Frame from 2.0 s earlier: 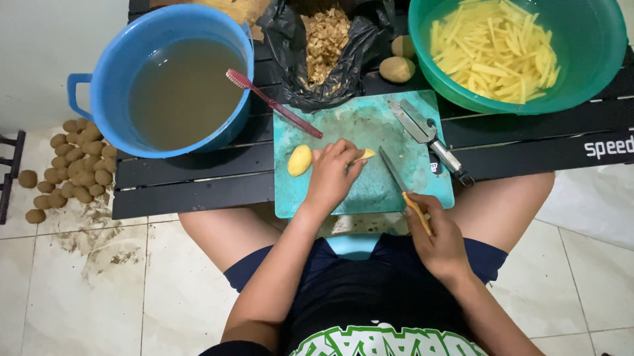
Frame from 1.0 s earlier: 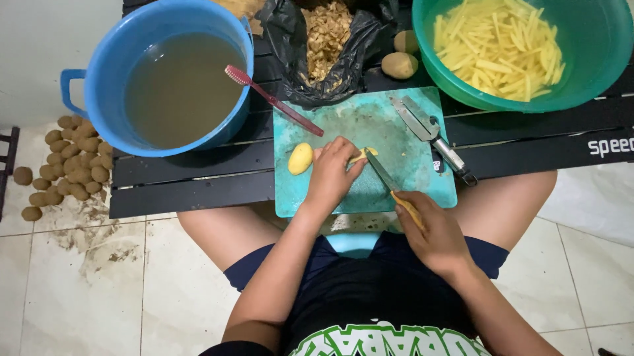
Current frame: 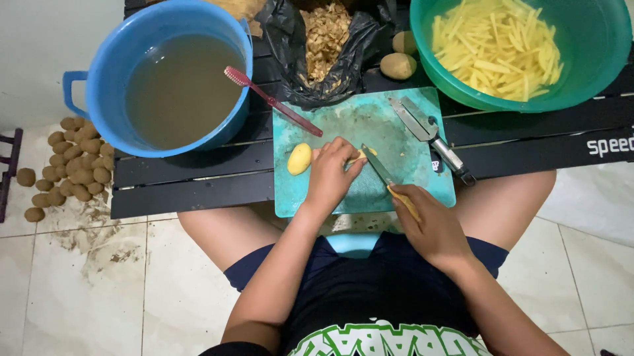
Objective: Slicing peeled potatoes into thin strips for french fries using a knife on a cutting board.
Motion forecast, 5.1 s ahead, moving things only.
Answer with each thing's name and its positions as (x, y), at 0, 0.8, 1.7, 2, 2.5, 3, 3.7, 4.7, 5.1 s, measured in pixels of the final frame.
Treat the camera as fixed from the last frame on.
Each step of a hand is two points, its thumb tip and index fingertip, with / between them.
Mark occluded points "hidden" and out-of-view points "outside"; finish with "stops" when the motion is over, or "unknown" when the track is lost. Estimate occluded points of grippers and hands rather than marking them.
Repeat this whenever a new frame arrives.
orange-handled knife: (389, 185) (389, 180) (432, 194) (431, 193) (455, 193) (451, 209) (461, 243) (453, 225) (470, 219)
right hand: (397, 201)/(391, 191) (396, 195)/(392, 184) (448, 203)/(449, 198) (437, 203)/(442, 199) (457, 204)/(466, 197) (466, 221)/(471, 213) (475, 256)/(473, 249) (466, 235)/(467, 227) (469, 243)/(477, 224)

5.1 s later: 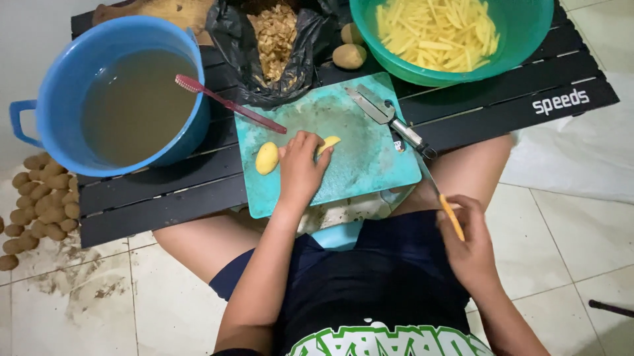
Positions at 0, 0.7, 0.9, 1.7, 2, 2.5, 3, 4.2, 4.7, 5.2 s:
orange-handled knife: (440, 195) (431, 209) (438, 185) (420, 181) (424, 205) (437, 200) (395, 191) (381, 172) (376, 177) (364, 162)
potato slice for strips: (328, 142) (330, 143) (330, 143) (330, 143) (327, 142) (328, 141) (325, 144) (336, 154) (334, 149) (333, 145)
left hand: (330, 152)/(321, 146) (334, 151)/(323, 148) (335, 151)/(322, 148) (334, 151)/(323, 148) (330, 151)/(321, 145) (330, 151)/(321, 145) (331, 152)/(320, 143) (329, 162)/(338, 145) (326, 154)/(329, 133) (332, 152)/(327, 148)
right hand: (441, 219)/(447, 199) (434, 235)/(431, 217) (443, 207)/(449, 184) (433, 190)/(436, 184) (437, 218)/(434, 210) (446, 217)/(447, 202) (398, 213)/(405, 195) (388, 185)/(386, 175) (385, 189)/(382, 179) (374, 176)/(370, 162)

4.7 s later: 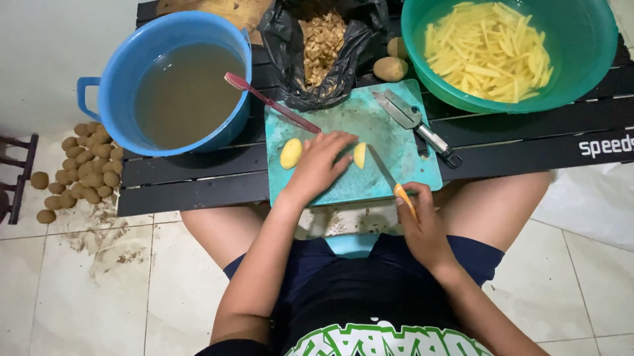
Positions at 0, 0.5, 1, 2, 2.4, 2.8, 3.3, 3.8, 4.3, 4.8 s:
orange-handled knife: (396, 188) (387, 171) (377, 156) (395, 181) (417, 180) (399, 170) (377, 172) (371, 167) (394, 191) (386, 177)
left hand: (351, 159)/(356, 139) (357, 158)/(352, 154) (357, 160)/(351, 151) (357, 158)/(350, 150) (353, 157)/(349, 148) (356, 159)/(350, 152) stops
right hand: (404, 200)/(402, 191) (395, 186)/(393, 172) (382, 166)/(380, 149) (415, 197)/(398, 178) (434, 184)/(425, 177) (408, 190)/(406, 169) (382, 186)/(377, 172) (385, 182)/(383, 185) (408, 217)/(402, 203) (391, 194)/(385, 177)

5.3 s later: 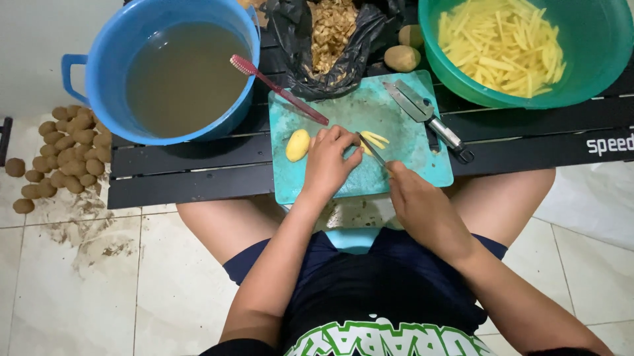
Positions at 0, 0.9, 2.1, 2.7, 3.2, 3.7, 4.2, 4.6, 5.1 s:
orange-handled knife: (386, 166) (393, 172) (413, 167) (408, 168) (503, 120) (601, 102) (602, 98) stops
potato slice for strips: (369, 141) (371, 142) (370, 141) (368, 139) (465, 61) hidden hidden hidden hidden
left hand: (364, 152)/(358, 148) (363, 152)/(357, 148) (359, 146)/(363, 146) (363, 154)/(372, 146) (458, 86)/(470, 62) (479, 57)/(478, 33) (481, 103)/(483, 85) (478, 96)/(481, 91) (467, 73)/(473, 63)
right hand: (389, 182)/(385, 165) (416, 192)/(400, 177) (428, 169)/(419, 158) (422, 170)/(414, 157) (525, 139)/(522, 115) (594, 125)/(604, 101) (593, 127)/(605, 103) (594, 128)/(608, 104) (597, 127)/(611, 102)

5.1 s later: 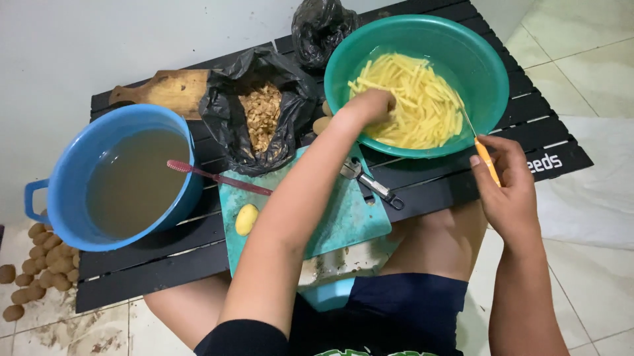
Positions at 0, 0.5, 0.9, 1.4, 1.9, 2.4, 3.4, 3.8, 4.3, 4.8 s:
orange-handled knife: (475, 138) (472, 138) (458, 139) (455, 141) (453, 140) (443, 143) (317, 213) (328, 204) (329, 210) (318, 218)
peeled potato half: (247, 220) (247, 220) (247, 220) (247, 220) (247, 220) (247, 220) (242, 214) (273, 199) (292, 207) (291, 202)
left hand: (387, 120)/(391, 110) (404, 71)/(415, 60) (404, 72)/(400, 67) (408, 87)/(412, 66) (386, 94)/(389, 83) (374, 151)/(374, 122) (247, 225)/(235, 208) (259, 201)/(265, 184) (278, 223)/(292, 206) (290, 218)/(282, 197)
right hand: (476, 163)/(480, 140) (471, 161)/(475, 137) (458, 161)/(462, 140) (454, 163)/(458, 142) (453, 162)/(457, 140) (444, 163)/(447, 141) (325, 228)/(318, 208) (336, 218)/(334, 200) (336, 219)/(333, 205) (325, 228)/(321, 216)

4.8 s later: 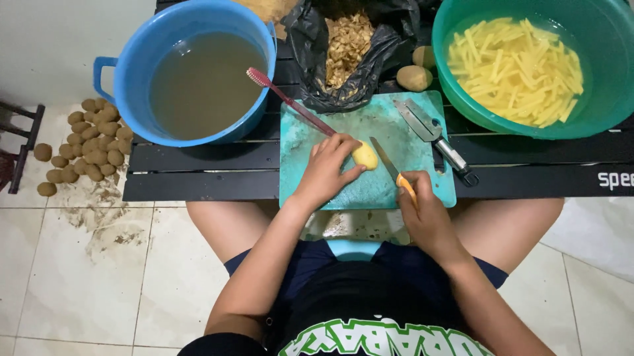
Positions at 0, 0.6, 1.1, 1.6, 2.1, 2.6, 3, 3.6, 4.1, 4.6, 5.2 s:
orange-handled knife: (398, 178) (392, 164) (391, 164) (388, 165) (387, 167) (385, 167) (387, 171) (398, 188) (418, 194) (405, 182) (395, 178)
thin potato wedge: hidden hidden hidden hidden hidden hidden hidden hidden (388, 154) (399, 142) (399, 142)
right hand: (404, 190)/(401, 177) (399, 175)/(401, 168) (398, 174)/(398, 168) (389, 174)/(399, 184) (385, 172)/(396, 187) (386, 175)/(396, 185) (387, 179)/(396, 188) (396, 196)/(407, 210) (424, 199)/(425, 221) (400, 193)/(405, 203) (397, 192)/(401, 194)

